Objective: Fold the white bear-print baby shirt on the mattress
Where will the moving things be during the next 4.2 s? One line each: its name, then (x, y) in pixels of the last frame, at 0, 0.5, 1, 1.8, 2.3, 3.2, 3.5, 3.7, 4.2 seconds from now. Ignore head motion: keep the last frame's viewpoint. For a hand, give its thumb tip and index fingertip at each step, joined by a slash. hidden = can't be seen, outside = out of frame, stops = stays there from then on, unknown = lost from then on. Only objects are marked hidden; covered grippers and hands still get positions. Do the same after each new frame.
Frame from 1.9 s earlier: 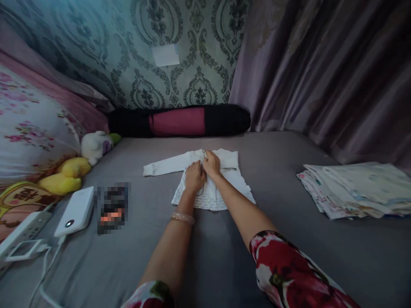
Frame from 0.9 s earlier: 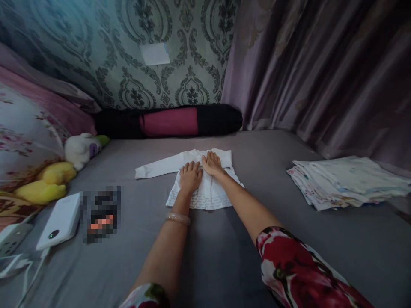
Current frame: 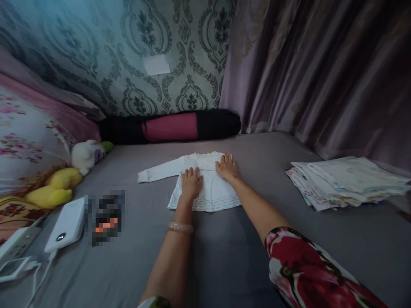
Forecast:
left hand: (201, 177)/(197, 168) (200, 181)/(196, 173) (198, 179)/(196, 173) (197, 178)/(196, 174) (197, 178)/(196, 174) (197, 176)/(197, 173) (197, 177)/(197, 174) (194, 176)/(196, 172) (191, 175)/(195, 172)
right hand: (217, 162)/(224, 155) (220, 162)/(227, 155) (216, 158)/(222, 152) (216, 157)/(222, 152) (211, 158)/(215, 152) (195, 163)/(196, 156) (195, 163)/(196, 157) (194, 162)/(195, 156) (191, 162)/(193, 155)

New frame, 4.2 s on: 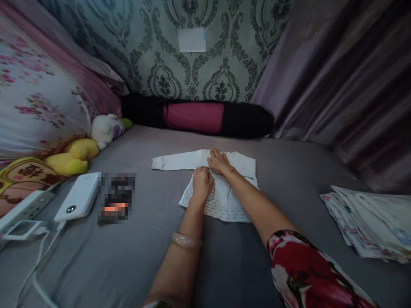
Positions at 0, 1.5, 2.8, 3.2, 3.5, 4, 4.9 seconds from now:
right hand: (209, 158)/(211, 151) (171, 152)/(171, 149) (238, 163)/(238, 155) (219, 165)/(221, 158) (219, 165)/(221, 158) (215, 163)/(218, 155) (210, 162)/(213, 154)

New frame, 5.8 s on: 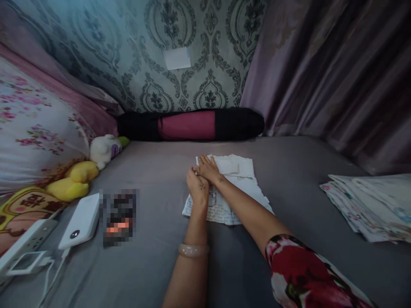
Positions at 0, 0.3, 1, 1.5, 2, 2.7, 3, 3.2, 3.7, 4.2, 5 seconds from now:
white bear-print baby shirt: (226, 187) (227, 187) (223, 189) (223, 189) (222, 189) (225, 187) (225, 189) (226, 189) (227, 190) (227, 173) (225, 168)
left hand: (196, 176)/(194, 167) (193, 173)/(189, 167) (208, 182)/(208, 173) (210, 183)/(210, 175) (213, 183)/(210, 175) (215, 184)/(208, 174) (198, 192)/(188, 185) (194, 203)/(187, 192) (188, 207)/(197, 193) (198, 175)/(203, 169) (197, 159)/(196, 163)
right hand: (196, 166)/(199, 158) (192, 168)/(195, 160) (213, 165)/(216, 158) (219, 163)/(220, 156) (224, 166)/(225, 159) (260, 194)/(263, 186) (261, 206)/(259, 192) (265, 218)/(255, 205) (263, 205)/(261, 204) (257, 171)/(254, 171) (254, 157)/(251, 164)

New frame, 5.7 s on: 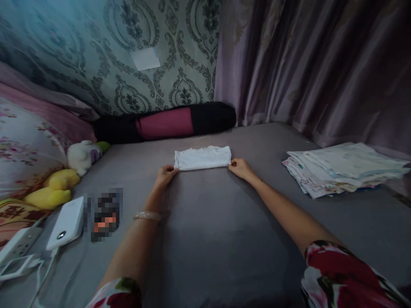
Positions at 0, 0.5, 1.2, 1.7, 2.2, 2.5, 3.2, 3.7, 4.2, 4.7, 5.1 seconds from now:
left hand: (180, 169)/(177, 171) (174, 169)/(175, 171) (197, 158)/(198, 153) (194, 158)/(189, 153) (186, 159)/(182, 154) (186, 159)/(182, 154) (187, 154)/(183, 150) (189, 158)/(182, 154) (193, 158)/(187, 154) (193, 155)/(188, 153) (201, 158)/(197, 152)
right hand: (229, 166)/(229, 166) (237, 166)/(234, 165) (199, 158)/(197, 153) (206, 157)/(208, 150) (218, 155)/(221, 149) (222, 153)/(221, 149) (217, 150)/(222, 144) (218, 153)/(224, 148) (209, 155)/(213, 150) (207, 151)/(211, 146) (205, 156)/(207, 150)

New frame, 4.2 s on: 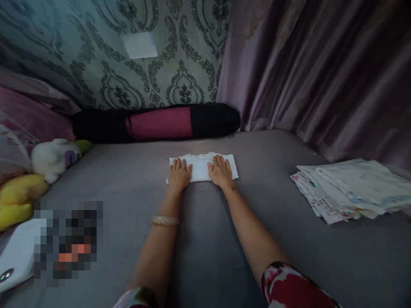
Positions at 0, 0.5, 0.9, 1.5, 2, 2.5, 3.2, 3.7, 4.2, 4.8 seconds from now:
left hand: (191, 166)/(184, 160) (191, 163)/(185, 159) (199, 167)/(195, 159) (186, 162)/(187, 156) (178, 162)/(180, 157) (175, 165)/(178, 160) (170, 165)/(172, 163) (165, 163)/(168, 160) (159, 159)/(163, 157) (160, 157)/(163, 154)
right hand: (209, 163)/(214, 157) (207, 160)/(211, 153) (205, 164)/(206, 157) (199, 163)/(200, 155) (193, 165)/(197, 157) (185, 165)/(188, 157) (177, 167)/(183, 158) (173, 166)/(178, 158) (168, 167)/(171, 158) (175, 162)/(179, 155)

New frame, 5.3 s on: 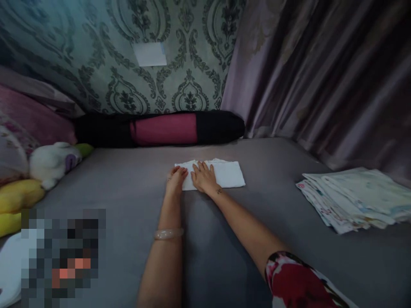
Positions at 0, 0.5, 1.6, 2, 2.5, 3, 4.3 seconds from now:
white bear-print baby shirt: (209, 175) (209, 175) (207, 174) (208, 175) (212, 173) (207, 174) (215, 208)
left hand: (182, 168)/(179, 167) (187, 168)/(187, 165) (187, 168)/(187, 167) (189, 171)/(193, 169) (188, 169)/(191, 168) (188, 166)/(185, 164) (168, 238)/(189, 221)
right hand: (192, 172)/(193, 164) (208, 170)/(209, 163) (218, 171)/(220, 163) (222, 171)/(228, 163) (227, 165)/(226, 164) (228, 165)/(226, 162) (259, 218)/(243, 213)

